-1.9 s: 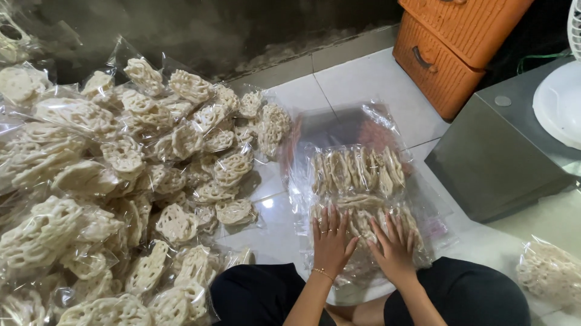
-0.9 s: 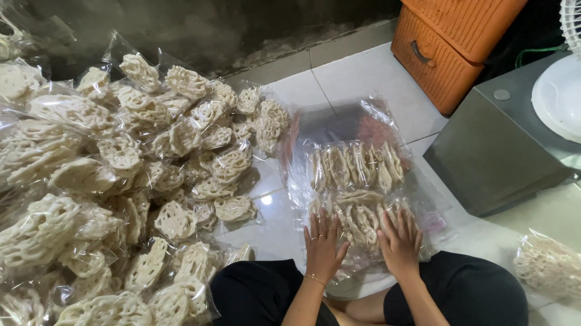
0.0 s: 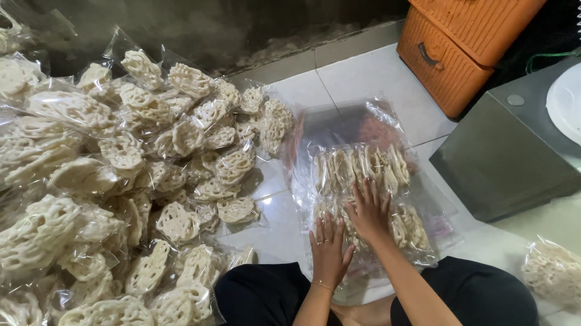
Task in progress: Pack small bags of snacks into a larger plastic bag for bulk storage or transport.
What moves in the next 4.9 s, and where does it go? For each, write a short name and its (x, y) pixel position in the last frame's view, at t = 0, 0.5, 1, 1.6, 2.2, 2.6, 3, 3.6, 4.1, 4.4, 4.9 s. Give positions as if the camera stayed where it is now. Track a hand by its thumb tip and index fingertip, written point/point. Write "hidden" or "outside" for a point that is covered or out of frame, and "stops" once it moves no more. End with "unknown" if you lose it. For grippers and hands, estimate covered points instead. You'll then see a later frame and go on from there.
left hand: (354, 245)/(343, 220) (354, 244)/(342, 220) (353, 245)/(342, 220) (355, 245)/(342, 221) (353, 245)/(341, 220) (354, 246)/(341, 220) (354, 245)/(341, 220) (343, 234)/(324, 224) (335, 232)/(332, 236) (331, 232)/(331, 232) (334, 236)/(338, 244)
right hand: (346, 203)/(356, 179) (347, 209)/(356, 184) (355, 244)/(359, 221) (363, 248)/(370, 225) (377, 244)/(387, 223) (366, 251)/(370, 227) (366, 251)/(369, 228) (367, 251)/(370, 229) (367, 251)/(370, 228) (367, 251)/(370, 228) (357, 244)/(357, 227)

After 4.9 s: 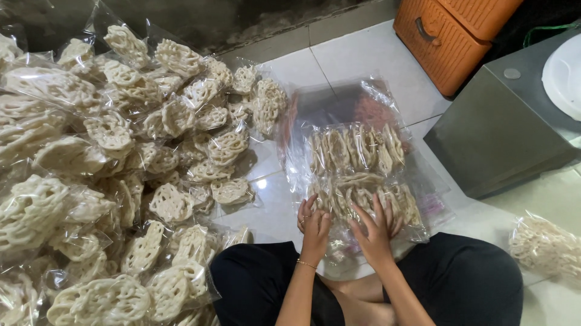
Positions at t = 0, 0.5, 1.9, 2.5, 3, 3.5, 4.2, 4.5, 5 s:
left hand: (328, 215)/(332, 222) (335, 219)/(334, 223) (304, 210)/(308, 214) (302, 208)/(307, 212) (300, 208)/(294, 203) (317, 208)/(301, 199) (304, 209)/(294, 202) (301, 209)/(300, 203) (302, 208)/(302, 203)
right hand: (351, 222)/(351, 206) (337, 218)/(340, 217) unknown

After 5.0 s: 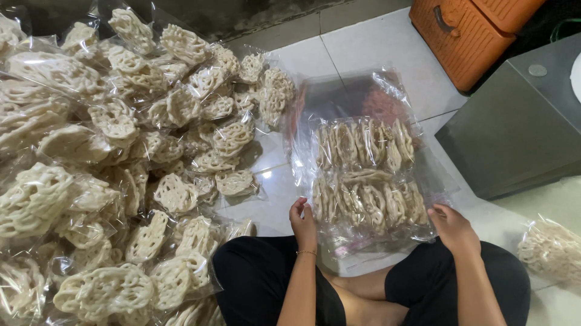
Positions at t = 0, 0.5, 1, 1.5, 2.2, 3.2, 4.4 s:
large clear bag filled with cracker packets: (367, 175) (366, 175) (366, 175) (365, 175) (325, 170) (382, 183) (405, 187)
left hand: (305, 205)/(305, 200) (312, 205)/(309, 201) (325, 200)/(307, 196) (319, 203)/(314, 194) (320, 213)/(297, 180) (326, 216)/(312, 208) (330, 241)/(335, 206)
right hand: (430, 208)/(433, 207) (413, 207)/(426, 198) (400, 201)/(420, 191) (421, 196)/(427, 192) (361, 218)/(358, 211) (382, 254)/(384, 245) (414, 238)/(409, 225)

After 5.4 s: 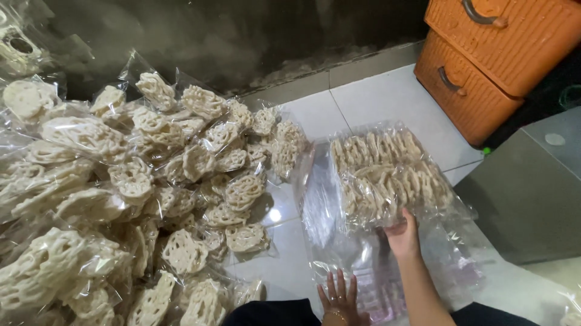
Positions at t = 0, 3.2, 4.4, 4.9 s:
large clear bag filled with cracker packets: (389, 174) (391, 96) stops
stack of empty clear plastic bags: (381, 231) (381, 231) (363, 218) (364, 221)
left hand: (371, 318)/(353, 277) (344, 271)/(345, 263) (359, 306)/(365, 288) (356, 307)/(360, 295)
right hand: (402, 207)/(399, 210) (387, 160)/(401, 156) (375, 277)/(379, 260) (381, 277)/(381, 266)

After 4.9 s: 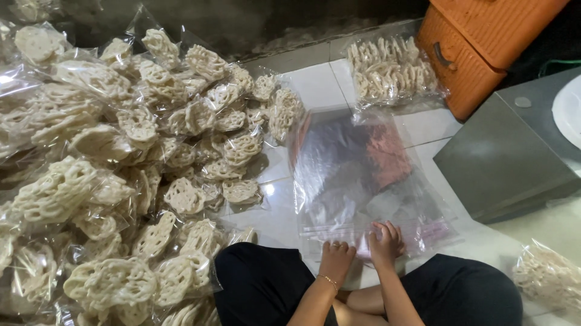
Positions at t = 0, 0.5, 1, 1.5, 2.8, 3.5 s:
left hand: (347, 258)/(351, 248) (349, 252)/(336, 243) (354, 251)/(344, 231) (351, 255)/(350, 236) (352, 255)/(342, 230) (340, 235)/(332, 212)
right hand: (372, 233)/(373, 224) (373, 232)/(371, 224) (363, 233)/(375, 217) (363, 233)/(373, 217) (368, 235)/(382, 220) (360, 239)/(365, 219)

